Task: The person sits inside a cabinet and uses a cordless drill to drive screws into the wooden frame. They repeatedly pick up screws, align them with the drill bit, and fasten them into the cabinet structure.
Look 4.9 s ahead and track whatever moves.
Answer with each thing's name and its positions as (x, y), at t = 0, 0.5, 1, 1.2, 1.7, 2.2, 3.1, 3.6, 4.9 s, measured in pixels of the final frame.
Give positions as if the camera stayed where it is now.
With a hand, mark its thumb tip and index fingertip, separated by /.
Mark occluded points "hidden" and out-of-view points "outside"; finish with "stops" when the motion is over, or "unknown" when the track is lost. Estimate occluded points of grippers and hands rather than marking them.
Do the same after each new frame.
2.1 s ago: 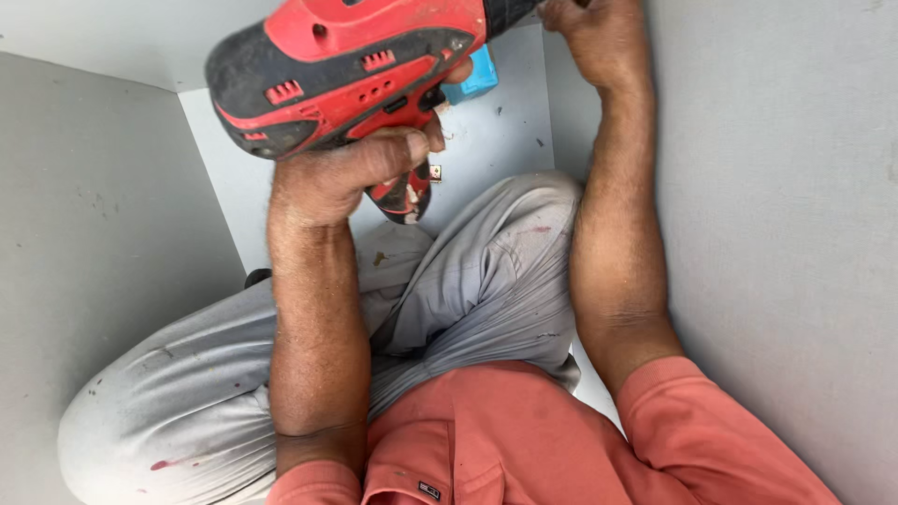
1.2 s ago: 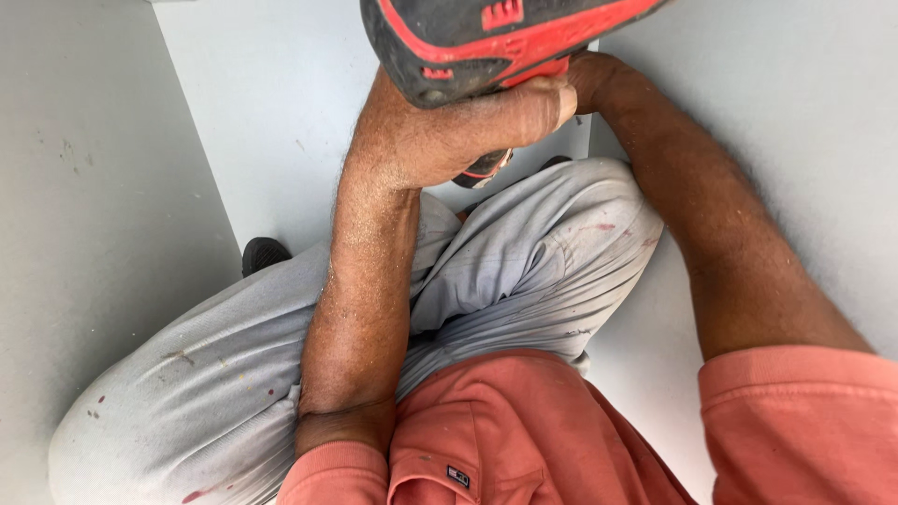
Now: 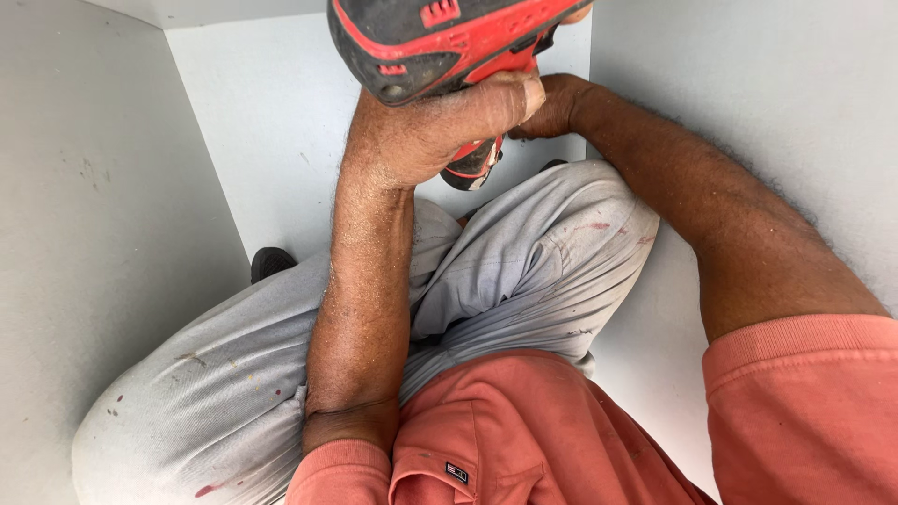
red and black cordless drill: (452, 49) outside (490, 9) (490, 14) (496, 17) (467, 32) outside (542, 2) (534, 17)
left hand: (527, 97)/(521, 65) (503, 109)/(520, 3) (500, 131)/(525, 10) (497, 136)/(523, 22) (504, 137)/(530, 17) (470, 136)/(477, 69) (564, 82)/outside (554, 115)/(577, 3) (550, 129)/(572, 10)
right hand: (507, 135)/(496, 134) (562, 42)/(565, 38) outside outside outside outside outside outside outside

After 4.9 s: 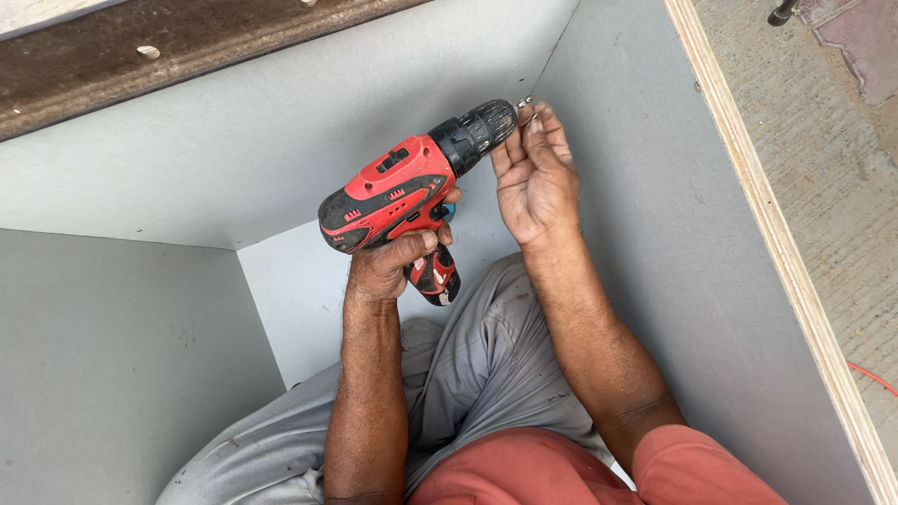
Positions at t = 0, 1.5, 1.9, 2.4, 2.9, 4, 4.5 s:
red and black cordless drill: (407, 189) (423, 158) (455, 92) (454, 79) (444, 68) (437, 77) (440, 83)
small metal screw: (533, 116) (555, 48) hidden hidden hidden hidden hidden
left hand: (436, 241)/(431, 180) (450, 215)/(448, 169) (482, 156)/(481, 99) (484, 145)/(482, 87) (472, 134)/(477, 81) (469, 135)/(477, 101) (472, 144)/(481, 116)
right hand: (537, 122)/(538, 106) (573, 55)/(550, 49) outside outside (601, 7)/outside (425, 241)/(467, 137) (431, 234)/(460, 150)

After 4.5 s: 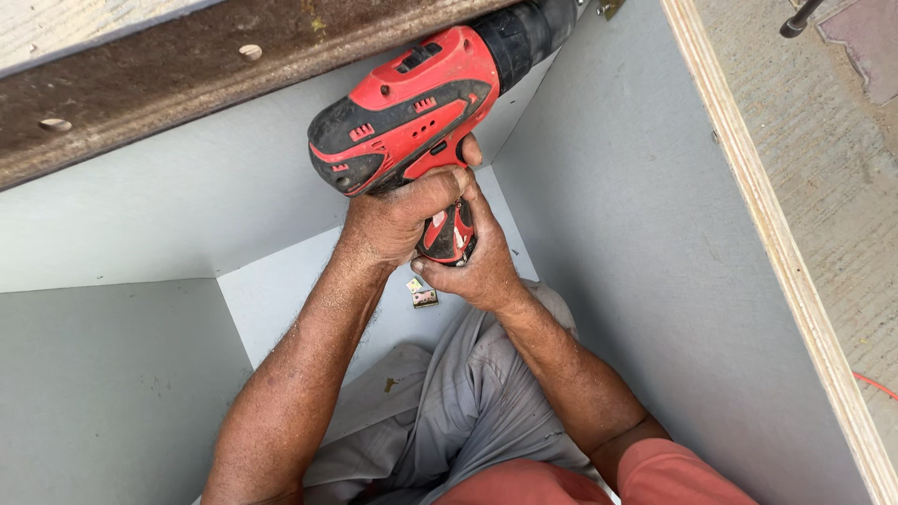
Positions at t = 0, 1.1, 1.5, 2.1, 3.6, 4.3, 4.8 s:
red and black cordless drill: (424, 109) (431, 115) (433, 117) (443, 119) (448, 112) (432, 94) (425, 98)
left hand: (460, 180)/(468, 150) (464, 181)/(475, 152) (469, 179)/(479, 152) (473, 179)/(486, 153) (473, 169)/(476, 129) (466, 147)/(455, 116) (461, 157)/(456, 109)
right hand: (420, 267)/(449, 175) (427, 269)/(456, 179) (432, 272)/(456, 186) (433, 268)/(462, 178) (524, 85)/(505, 48) (516, 78)/(495, 37) (495, 166)/(475, 98)

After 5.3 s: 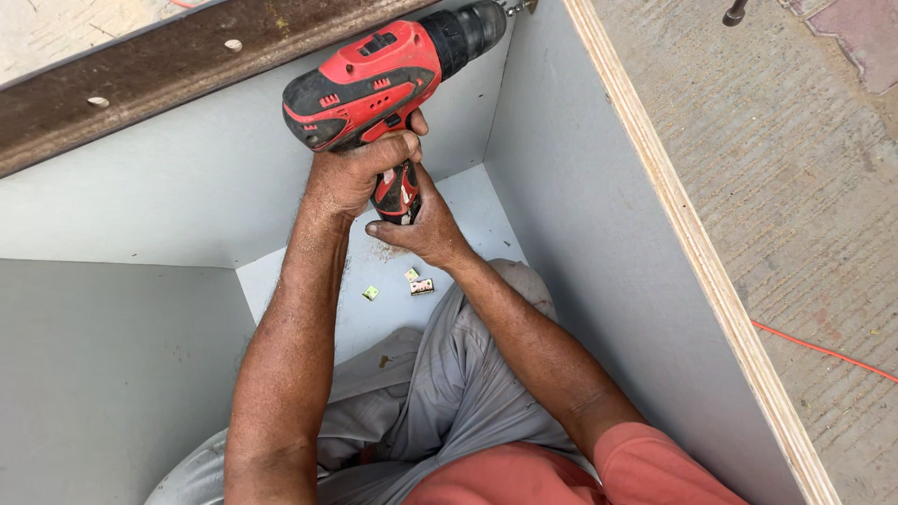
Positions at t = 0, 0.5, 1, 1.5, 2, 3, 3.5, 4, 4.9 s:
red and black cordless drill: (382, 87) (383, 93) (389, 91) (366, 141) (391, 108) (387, 90) (387, 89) (382, 84) (379, 92)
left hand: (410, 146)/(414, 119) (409, 147)/(410, 105) (415, 143)/(417, 92) (399, 187)/(394, 131) (424, 155)/(418, 102) (411, 143)/(413, 92) (413, 145)/(413, 94) (411, 142)/(420, 109) (408, 147)/(408, 100)
right hand: (369, 231)/(392, 158) (535, 47)/(509, 10) (529, 12)/outside (525, 1)/outside (528, 6)/outside (525, 14)/outside (526, 17)/outside (391, 231)/(451, 108) (496, 108)/(482, 57)

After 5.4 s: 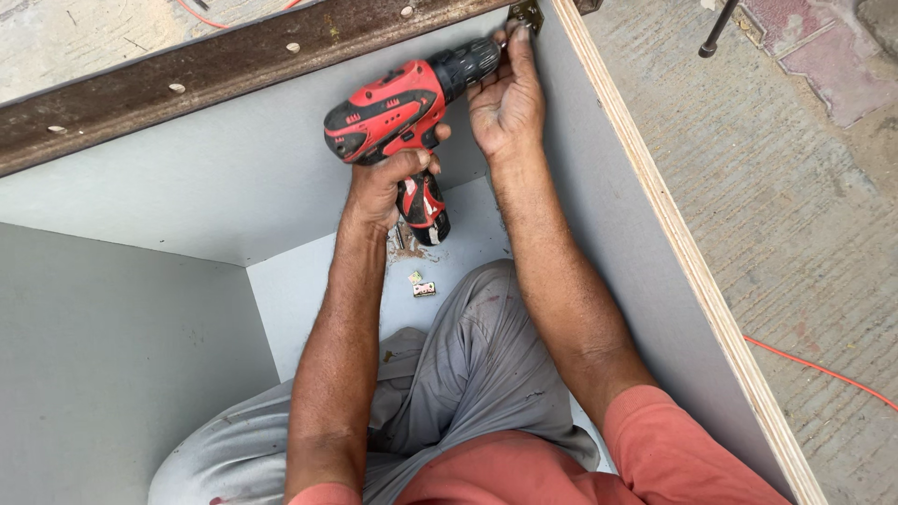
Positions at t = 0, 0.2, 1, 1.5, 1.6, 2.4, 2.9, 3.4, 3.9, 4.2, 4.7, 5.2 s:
red and black cordless drill: (401, 112) (392, 186) (420, 280) (379, 355) (383, 353) (413, 355) (411, 360) (387, 357) (380, 369) (388, 364) (375, 351) (400, 195)
small metal screw: hidden hidden hidden hidden hidden hidden hidden (373, 222) (443, 256) (456, 256) (459, 256) (500, 92)
left hand: (423, 160)/(422, 113) (415, 218)/(414, 179) (446, 297)/(441, 279) (412, 370)/(400, 347) (417, 371)/(405, 348) (441, 373)/(434, 351) (439, 377)/(432, 354) (422, 372)/(408, 345) (412, 397)/(401, 351) (420, 397)/(409, 348) (403, 386)/(402, 339) (427, 238)/(426, 188)
right hand: (528, 44)/(516, 34) (523, 65)/(523, 62) (323, 248)/(290, 215) (456, 227)/(453, 221) (437, 221)/(440, 218) unknown

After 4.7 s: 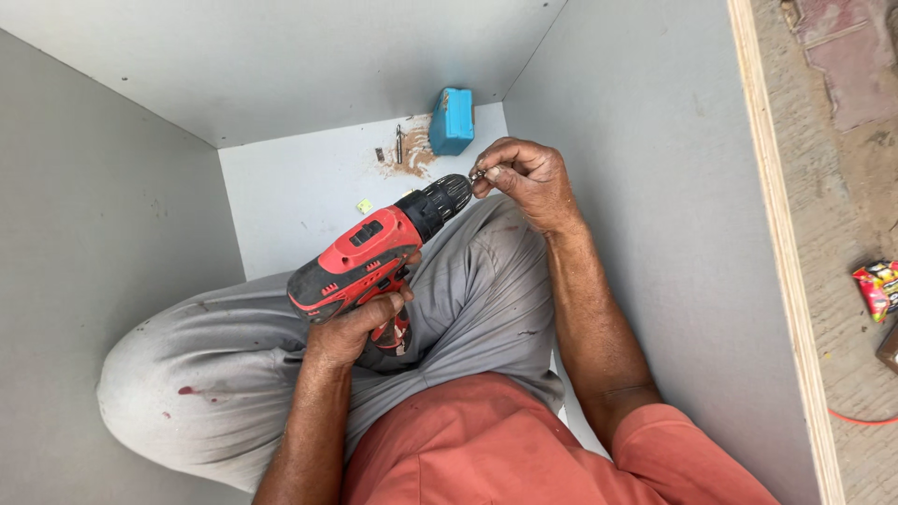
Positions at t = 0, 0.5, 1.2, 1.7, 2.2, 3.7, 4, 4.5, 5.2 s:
red and black cordless drill: (370, 260) (437, 78) outside outside outside outside outside outside outside
small metal screw: (477, 174) outside hidden hidden hidden hidden hidden hidden hidden
left hand: (398, 300)/(402, 252) (459, 136)/(467, 78) (496, 23)/outside (493, 19)/outside (498, 29)/outside (497, 35)/outside (499, 34)/outside (500, 32)/outside (505, 9)/outside
right hand: (490, 167)/(485, 164) outside outside outside outside (439, 151)/(453, 102) (437, 154)/(452, 102) (438, 149)/(453, 96) (432, 139)/(451, 79)

